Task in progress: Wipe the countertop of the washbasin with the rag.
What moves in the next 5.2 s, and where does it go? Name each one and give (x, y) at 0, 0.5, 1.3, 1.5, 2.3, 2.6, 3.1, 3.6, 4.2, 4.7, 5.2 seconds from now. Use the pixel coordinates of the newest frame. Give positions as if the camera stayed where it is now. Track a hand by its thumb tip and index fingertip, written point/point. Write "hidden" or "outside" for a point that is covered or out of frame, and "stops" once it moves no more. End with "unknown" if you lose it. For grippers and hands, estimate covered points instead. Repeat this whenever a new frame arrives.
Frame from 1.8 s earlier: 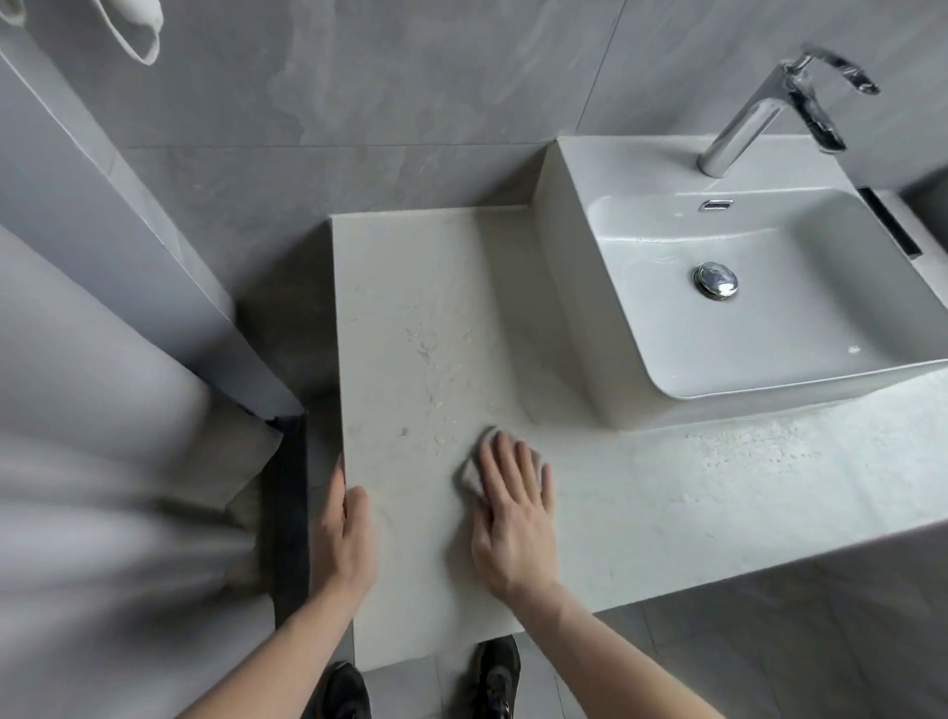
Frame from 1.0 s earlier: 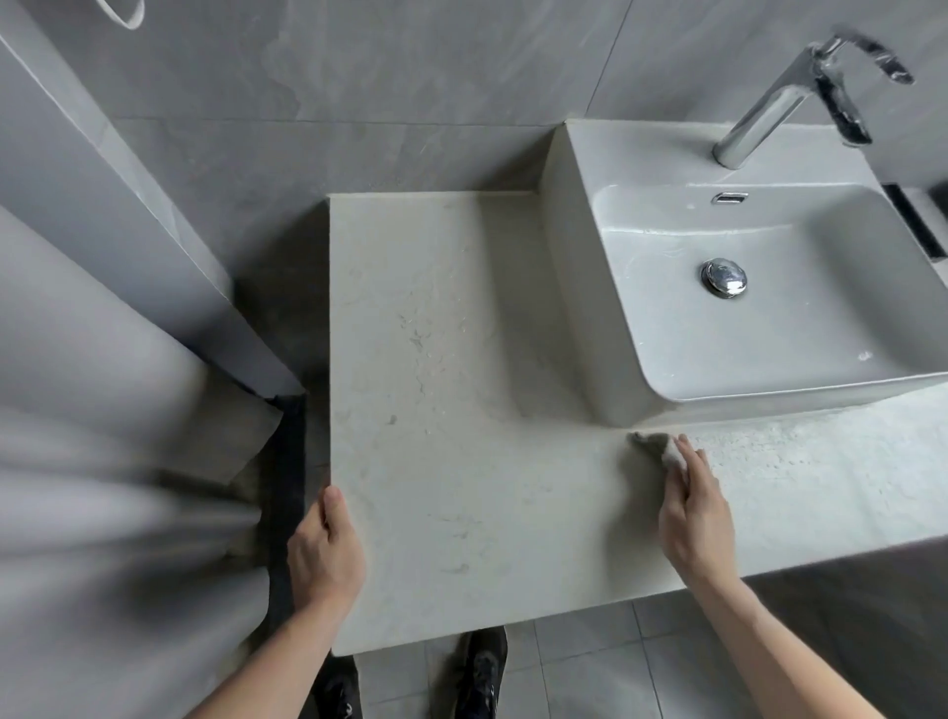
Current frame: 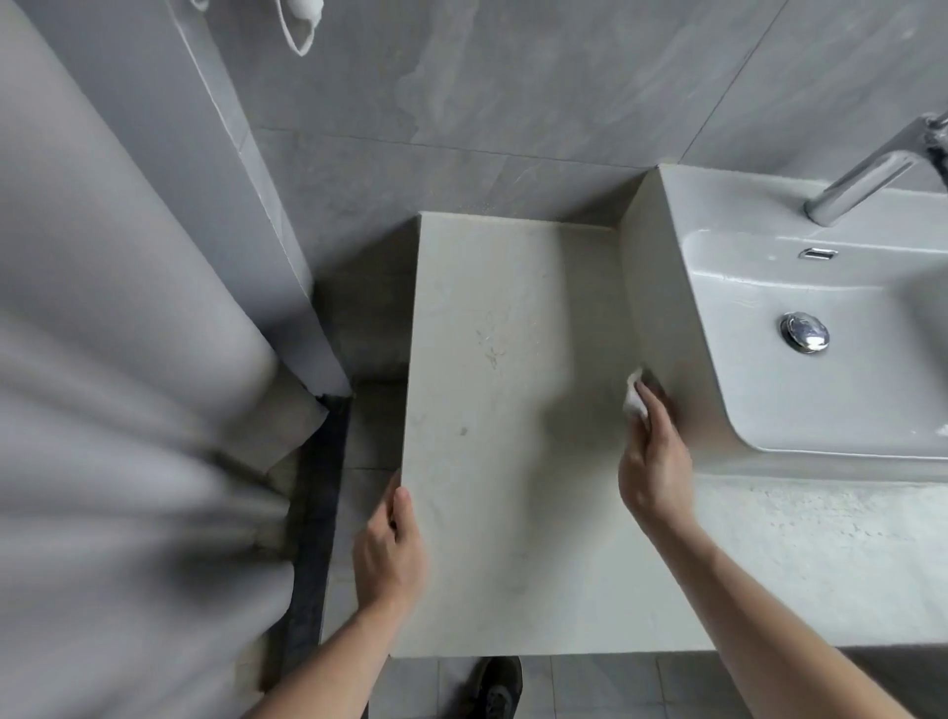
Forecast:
small grey rag: (638, 396) (413, 417) (599, 373) (468, 369) (594, 353) (431, 359) (574, 293) (599, 312) (396, 311) (594, 284) (418, 284)
left hand: (398, 488)/(410, 488) (399, 491)/(411, 481) (397, 487)/(406, 491) (400, 482)/(405, 478) (401, 482)/(406, 493) (402, 489)/(404, 486) (407, 451)/(392, 430) (415, 407)/(406, 409) (417, 405)/(412, 407) (420, 404)/(406, 408) (417, 402)/(409, 399)
right hand: (639, 410)/(636, 384) (409, 455)/(397, 415) (577, 402)/(583, 369) (463, 399)/(449, 376) (565, 373)/(576, 344) (425, 397)/(409, 363) (596, 308)/(575, 287) (572, 324)/(594, 302) (415, 315)/(392, 297) (570, 300)/(572, 279) (420, 288)/(403, 277)

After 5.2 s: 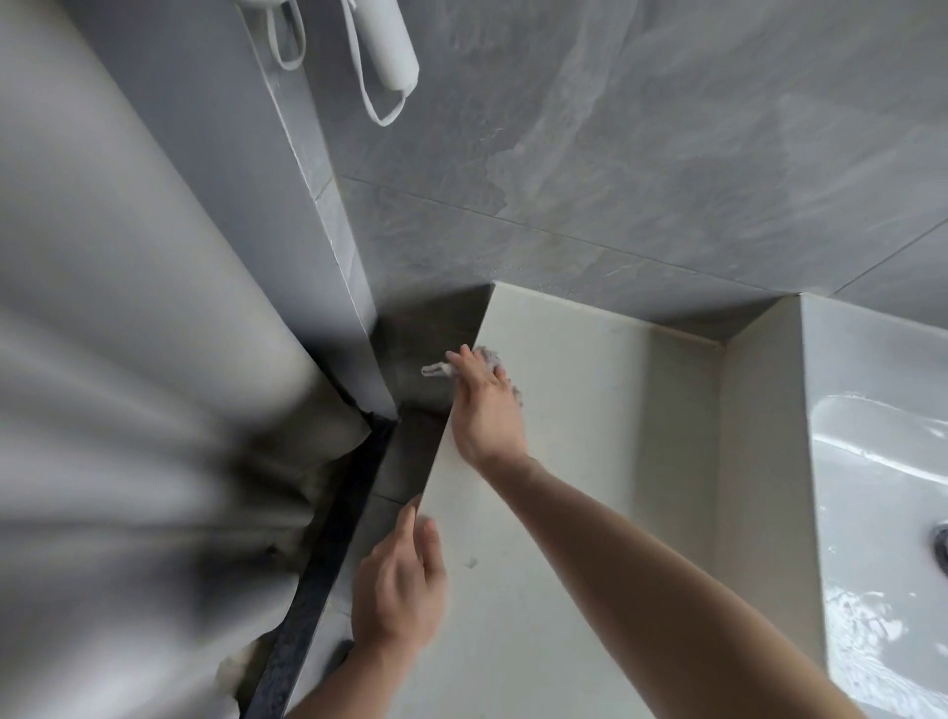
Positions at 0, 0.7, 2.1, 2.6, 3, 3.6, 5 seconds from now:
small grey rag: (467, 369) (680, 360) (653, 350) (437, 371) (623, 360) (483, 407) (677, 692)
right hand: (466, 376)/(453, 356) (644, 367)/(676, 354) (615, 367)/(635, 335) (463, 386)/(438, 360) (634, 394)/(628, 366) (488, 448)/(478, 408) outside/(683, 691)

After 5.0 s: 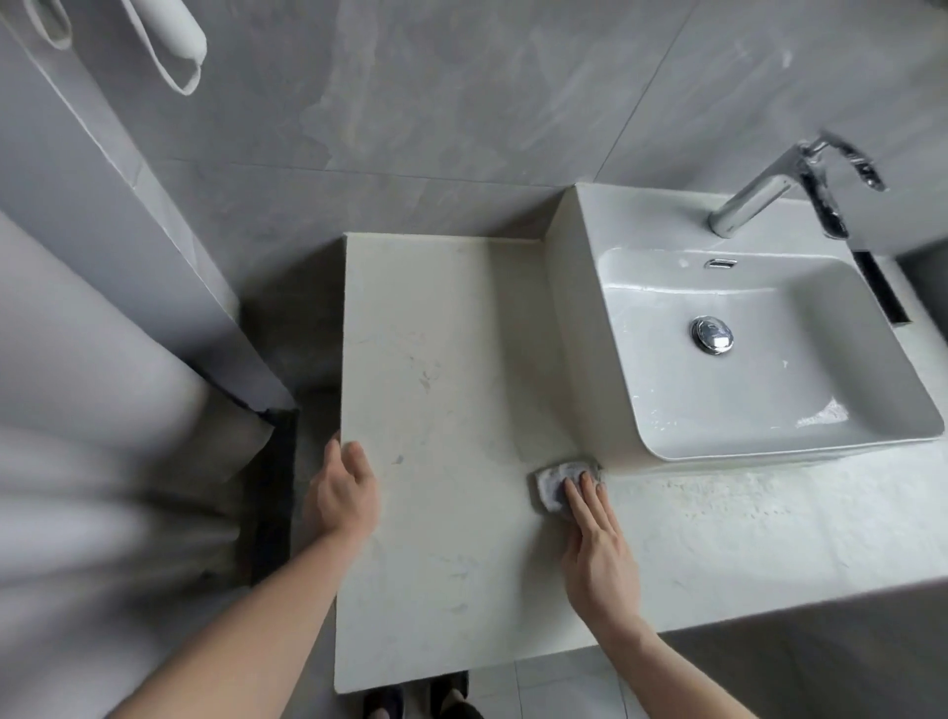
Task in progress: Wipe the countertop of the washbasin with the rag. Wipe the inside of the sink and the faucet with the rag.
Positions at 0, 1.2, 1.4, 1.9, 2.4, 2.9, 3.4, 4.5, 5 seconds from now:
small grey rag: (567, 485) (745, 474) (686, 476) (624, 375) (555, 196) (558, 248) (558, 248) (589, 416) (684, 503)
left hand: (350, 444)/(331, 441) (642, 407)/(620, 377) (592, 428)/(602, 407) (449, 412)/(455, 387) (428, 426)/(400, 384) (427, 437)/(401, 381) (427, 422)/(398, 367) (421, 444)/(404, 390) (524, 409)/(509, 377)
right hand: (584, 538)/(571, 481) (739, 491)/(759, 469) (702, 507)/(687, 460) (622, 348)/(609, 356) (581, 195)/(546, 197) (562, 289)/(566, 283) (565, 286)/(570, 276) (619, 462)/(615, 446) (716, 527)/(686, 526)

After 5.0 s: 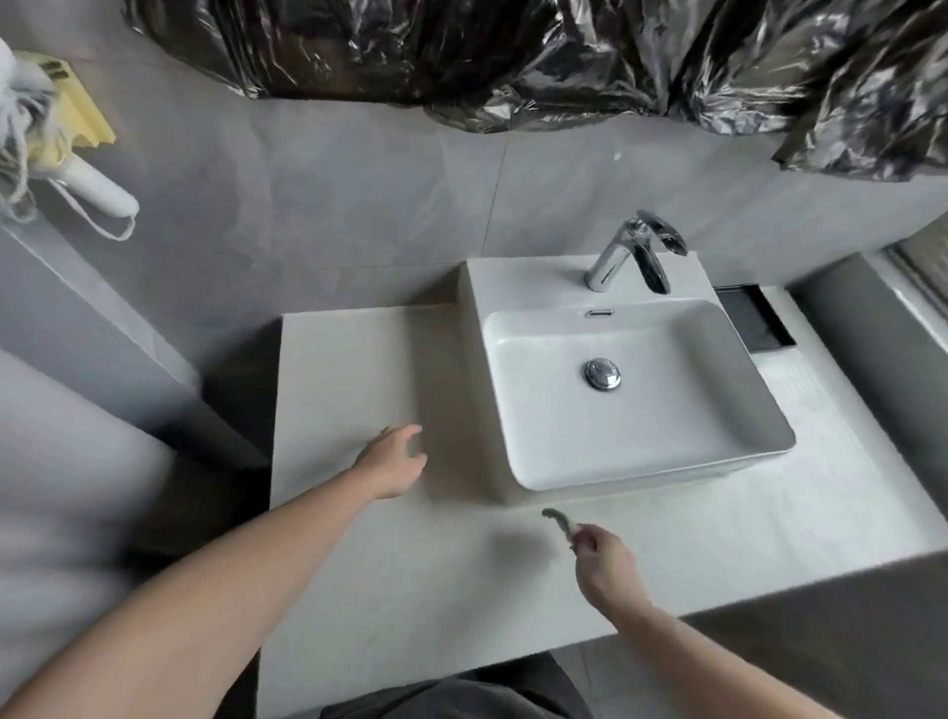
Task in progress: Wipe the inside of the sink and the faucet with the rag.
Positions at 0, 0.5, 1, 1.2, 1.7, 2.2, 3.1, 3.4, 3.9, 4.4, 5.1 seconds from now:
small grey rag: (561, 526) (529, 501) (622, 492) (664, 485) (716, 473) (768, 466) (765, 348) (760, 358) (710, 267) (664, 282) (654, 288)
left hand: (421, 456)/(414, 428) (518, 445)/(491, 413) (508, 451)/(485, 408) (506, 454)/(501, 417) (507, 454)/(506, 419) (506, 453)/(496, 411) (514, 486)/(470, 456) (512, 481)/(473, 461) (502, 482)/(481, 459) (510, 477)/(488, 453) (512, 479)/(501, 457)
right hand: (586, 546)/(564, 547) (543, 506)/(539, 480) (619, 502)/(631, 483) (674, 489)/(688, 477) (717, 482)/(729, 465) (773, 467)/(765, 440) (760, 350)/(750, 366) (757, 367)/(753, 386) (718, 259)/(687, 272) (662, 312)/(646, 280) (667, 315)/(636, 279)

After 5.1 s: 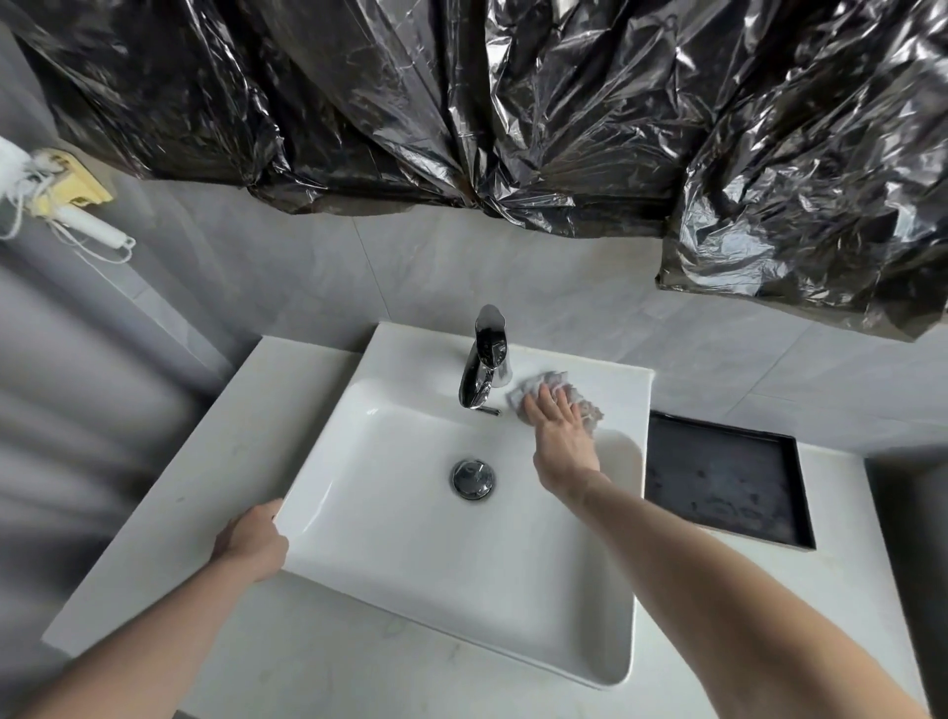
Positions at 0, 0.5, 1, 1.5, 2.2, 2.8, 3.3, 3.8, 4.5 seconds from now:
small grey rag: (552, 400) (586, 409) (519, 414) (386, 373) (392, 345) (439, 430) (332, 474) (431, 606) (502, 636)
left hand: (266, 542)/(293, 517) (287, 497)/(312, 484) (294, 491)/(327, 465) (290, 490)/(327, 457) (300, 492)/(328, 460) (301, 494)/(331, 461) (297, 492)/(331, 461) (291, 490)/(326, 462) (299, 489)/(328, 466)
right hand: (558, 437)/(534, 383) (573, 451)/(578, 399) (469, 427)/(497, 407) (355, 383)/(387, 373) (389, 386)/(381, 349) (440, 477)/(443, 423) (344, 508)/(329, 476) (431, 618)/(424, 601) (503, 630)/(510, 641)

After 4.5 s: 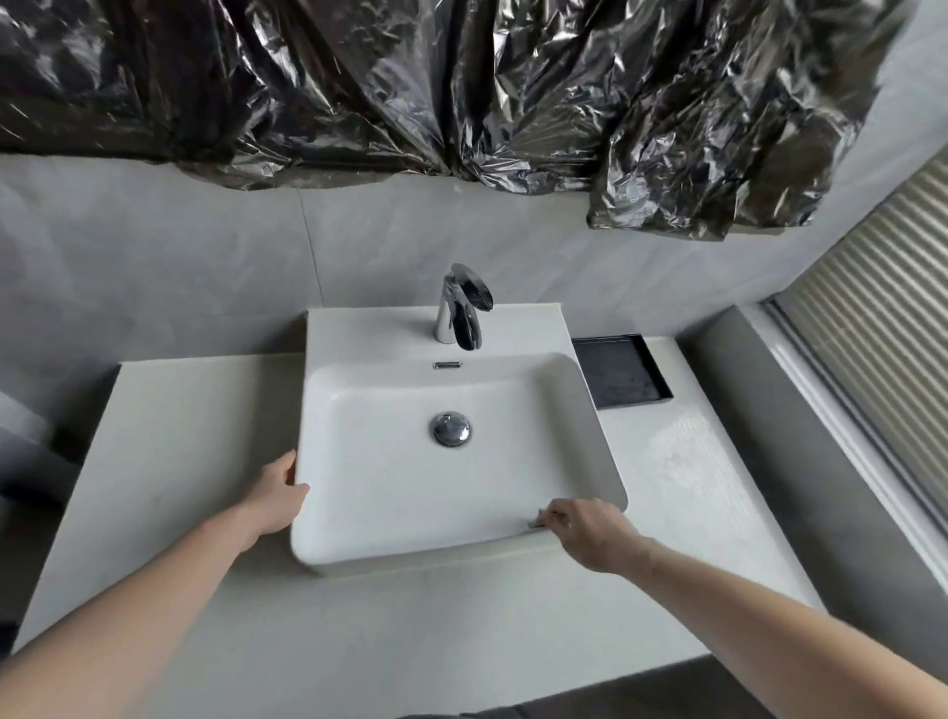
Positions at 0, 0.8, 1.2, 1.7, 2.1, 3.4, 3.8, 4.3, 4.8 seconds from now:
small grey rag: (544, 520) (605, 502) (582, 418) (583, 442) (574, 391) hidden hidden hidden (318, 401)
left hand: (301, 490)/(317, 461) (295, 509)/(291, 480) (293, 507)/(295, 479) (292, 506)/(289, 480) (292, 507)/(299, 479) (290, 517)/(277, 474) (291, 516)/(288, 472) (290, 521)/(280, 478) (297, 502)/(316, 473)
right hand: (547, 512)/(547, 523) (631, 501)/(605, 513) (601, 439)/(581, 444) (613, 461)/(596, 466) (587, 420)/(570, 412) unknown

